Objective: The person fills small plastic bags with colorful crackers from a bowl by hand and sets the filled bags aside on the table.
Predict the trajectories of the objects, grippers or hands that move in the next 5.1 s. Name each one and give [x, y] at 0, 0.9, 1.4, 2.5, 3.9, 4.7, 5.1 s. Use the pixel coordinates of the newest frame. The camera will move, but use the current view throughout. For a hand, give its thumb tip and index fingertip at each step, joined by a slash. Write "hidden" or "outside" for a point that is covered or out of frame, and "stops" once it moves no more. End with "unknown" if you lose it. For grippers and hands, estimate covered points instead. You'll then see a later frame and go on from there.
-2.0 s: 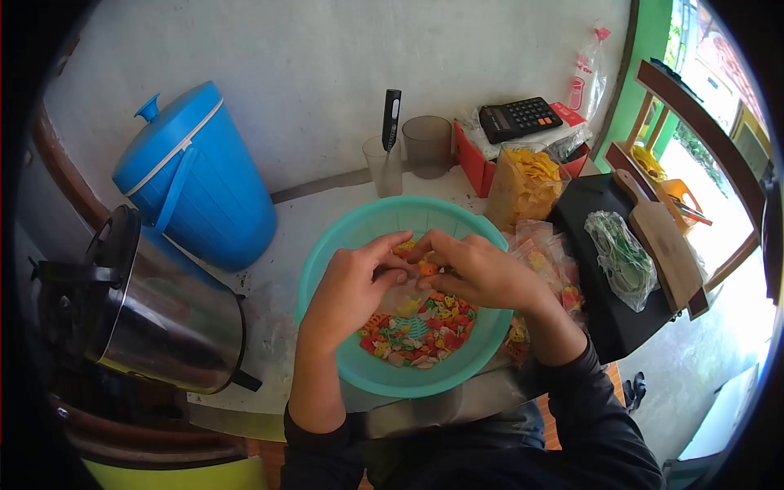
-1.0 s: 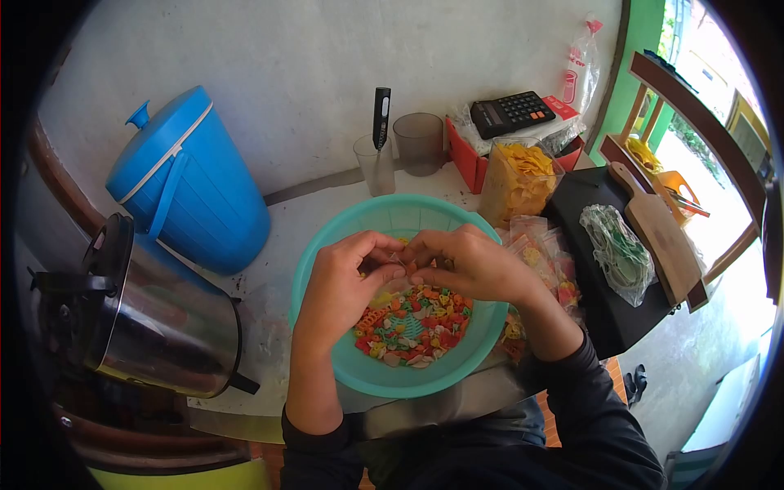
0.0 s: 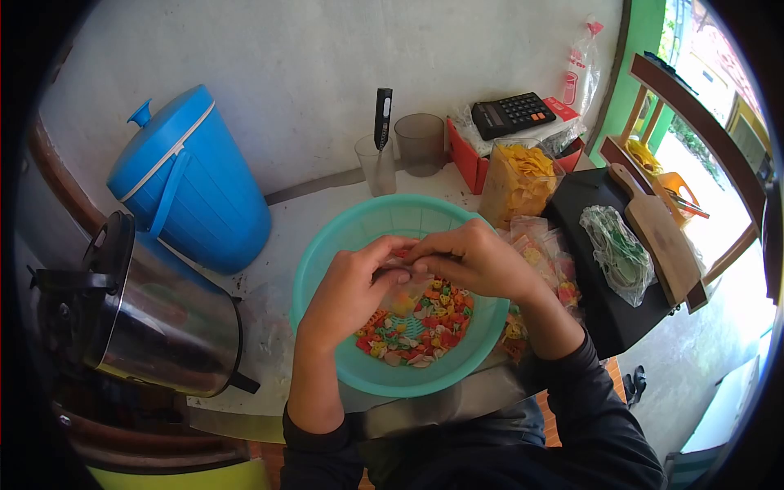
small clear plastic bag: [405, 289] [402, 278] [407, 286] [399, 274] [421, 287] [418, 280] [404, 285]
left hand: [409, 278]/[410, 244] [412, 280]/[402, 237] [417, 285]/[407, 232] [412, 265]/[398, 227] [399, 276]/[394, 269] [397, 271]/[388, 268] [394, 268]/[388, 265]
right hand: [420, 266]/[413, 259] [425, 245]/[421, 238] [426, 267]/[413, 260] [413, 260]/[418, 248] [426, 273]/[423, 262] [416, 271]/[419, 251] [417, 279]/[409, 268]

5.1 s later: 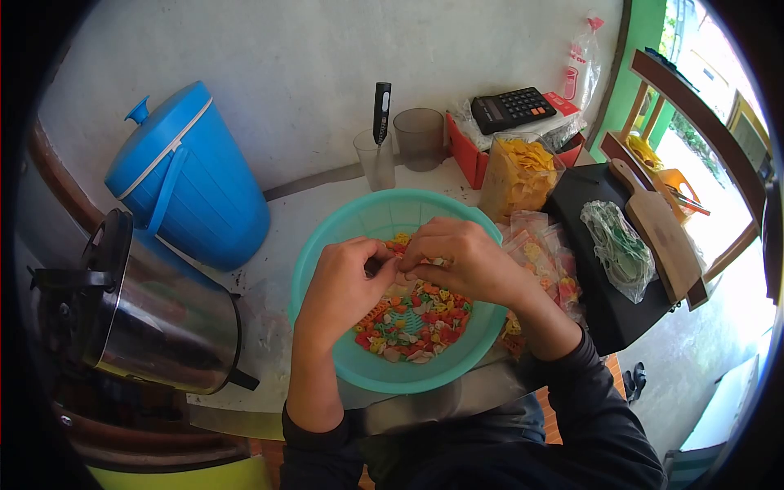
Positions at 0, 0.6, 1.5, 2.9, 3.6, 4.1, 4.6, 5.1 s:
small clear plastic bag: [403, 281] [393, 290] [401, 291] [409, 294] [403, 295] [405, 300] [405, 306] [407, 293]
left hand: [393, 263]/[387, 260] [382, 263]/[369, 270] [391, 266]/[377, 276] [397, 287]/[386, 283] [404, 283]/[395, 273] [406, 283]/[400, 274] [410, 288]/[403, 278] [404, 279]/[395, 272]
right hand: [416, 274]/[408, 263] [438, 319]/[432, 312] [434, 321]/[427, 319] [425, 279]/[413, 271] [423, 277]/[420, 266] [428, 283]/[420, 277] [429, 289]/[423, 284] [431, 262]/[411, 256]

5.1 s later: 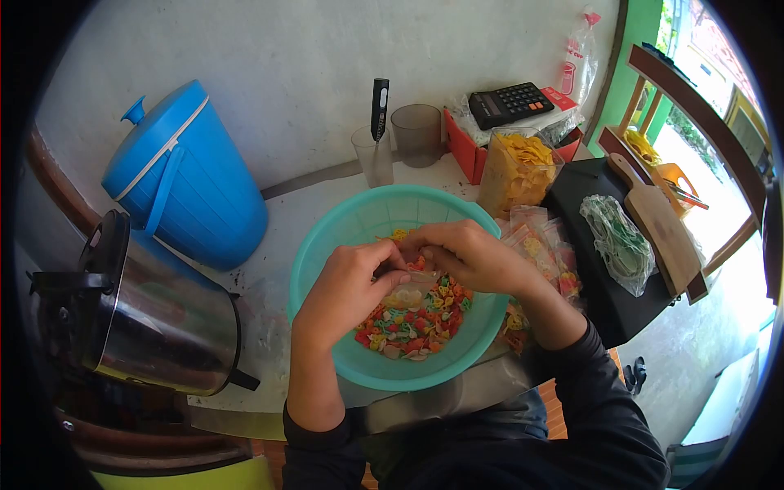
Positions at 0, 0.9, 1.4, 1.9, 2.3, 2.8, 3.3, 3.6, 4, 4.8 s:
small clear plastic bag: [408, 289] [399, 281] [396, 277] [401, 287] [403, 280] [406, 282] [401, 279] [402, 276] [415, 271] [414, 276]
right hand: [431, 258]/[411, 252] [410, 268]/[410, 254] [413, 271]/[411, 272] [420, 286]/[424, 271] [422, 280]/[419, 264] [422, 277]/[417, 250] [423, 277]/[420, 250] [423, 277]/[420, 250] [434, 263]/[433, 238] [429, 266]/[427, 245]

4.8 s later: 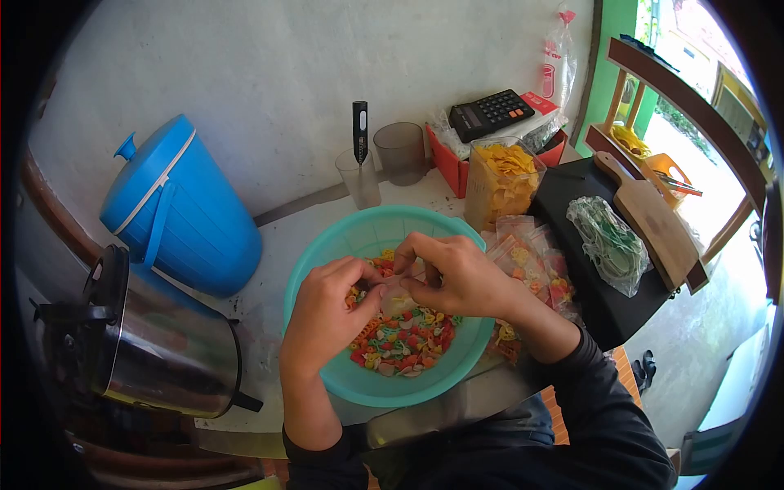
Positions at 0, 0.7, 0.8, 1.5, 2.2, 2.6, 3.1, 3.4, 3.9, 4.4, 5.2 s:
small clear plastic bag: [396, 296] [398, 294] [400, 299] [393, 299] [396, 309] [392, 294] [398, 308] [380, 300] [435, 311] [525, 328] [526, 244]
left hand: [383, 289]/[370, 282] [387, 285]/[378, 278] [388, 285]/[378, 278] [387, 293]/[377, 283] [381, 295]/[373, 288] [371, 297]/[363, 290] [367, 303]/[359, 294] [358, 303]/[350, 296] [422, 314]/[413, 307] [512, 347]/[537, 318] [530, 416]/[544, 408]
right hand: [409, 286]/[406, 267] [410, 284]/[402, 267] [408, 285]/[400, 267] [403, 293]/[396, 273] [406, 289]/[402, 272] [403, 290]/[403, 269] [411, 290]/[416, 275] [408, 298]/[414, 281] [443, 321]/[450, 303] [530, 325]/[531, 299] [532, 279]/[538, 244]

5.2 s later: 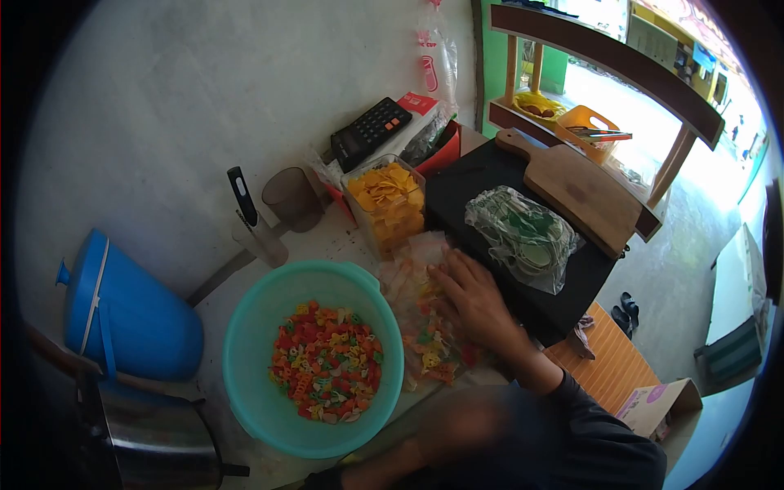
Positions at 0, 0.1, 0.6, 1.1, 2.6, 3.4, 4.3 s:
small clear plastic bag: hidden hidden hidden hidden [254, 431] [248, 452] [171, 403]
left hand: [487, 427]/[499, 416] [488, 427]/[498, 417] [491, 430]/[497, 416] [491, 432]/[498, 419] [277, 449]/[262, 441] [245, 462]/[241, 456] [166, 398]/[162, 389]
right hand: [442, 299]/[435, 265] [437, 305]/[431, 270] [440, 300]/[435, 271] [429, 303]/[420, 274] [294, 443]/[274, 437] [298, 467]/[268, 466] [300, 376]/[289, 372]

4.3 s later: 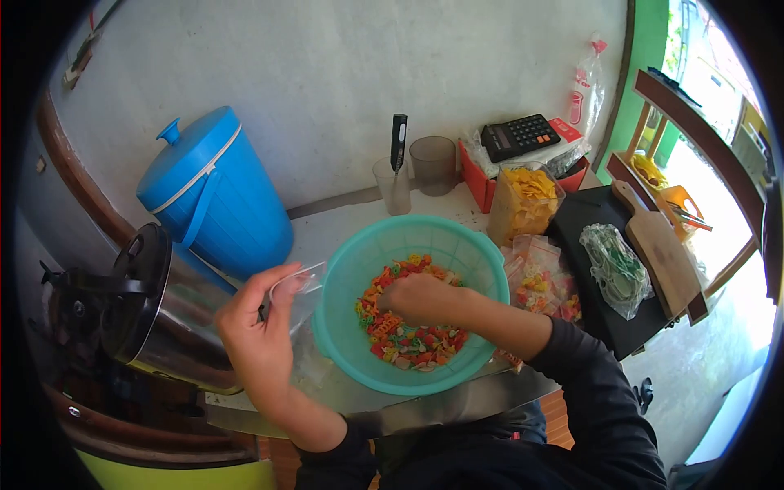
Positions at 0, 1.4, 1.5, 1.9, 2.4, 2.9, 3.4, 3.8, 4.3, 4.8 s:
small clear plastic bag: [295, 287] [353, 277] [354, 276] [355, 277] [357, 280] [356, 280] [363, 265] [396, 280] stops
handful of colorful crackers: hidden hidden hidden hidden hidden hidden [406, 266] [413, 257] [419, 257] [422, 257]
left hand: [295, 279]/[291, 269] [353, 273]/[342, 267] [354, 273]/[342, 266] [356, 274]/[344, 267] [354, 278]/[344, 271] [348, 278]/[338, 271] [361, 266]/[354, 252] [397, 283]/[390, 267] [401, 279]/[396, 264] [407, 280]/[403, 263]
right hand: [395, 315]/[386, 308] [396, 320]/[393, 314] [396, 310]/[389, 305] [399, 319]/[387, 313] [407, 332]/[400, 319] [409, 328]/[390, 323] [402, 283]/[400, 266] [409, 268]/[404, 259] [418, 270]/[410, 262] [425, 265]/[410, 254]

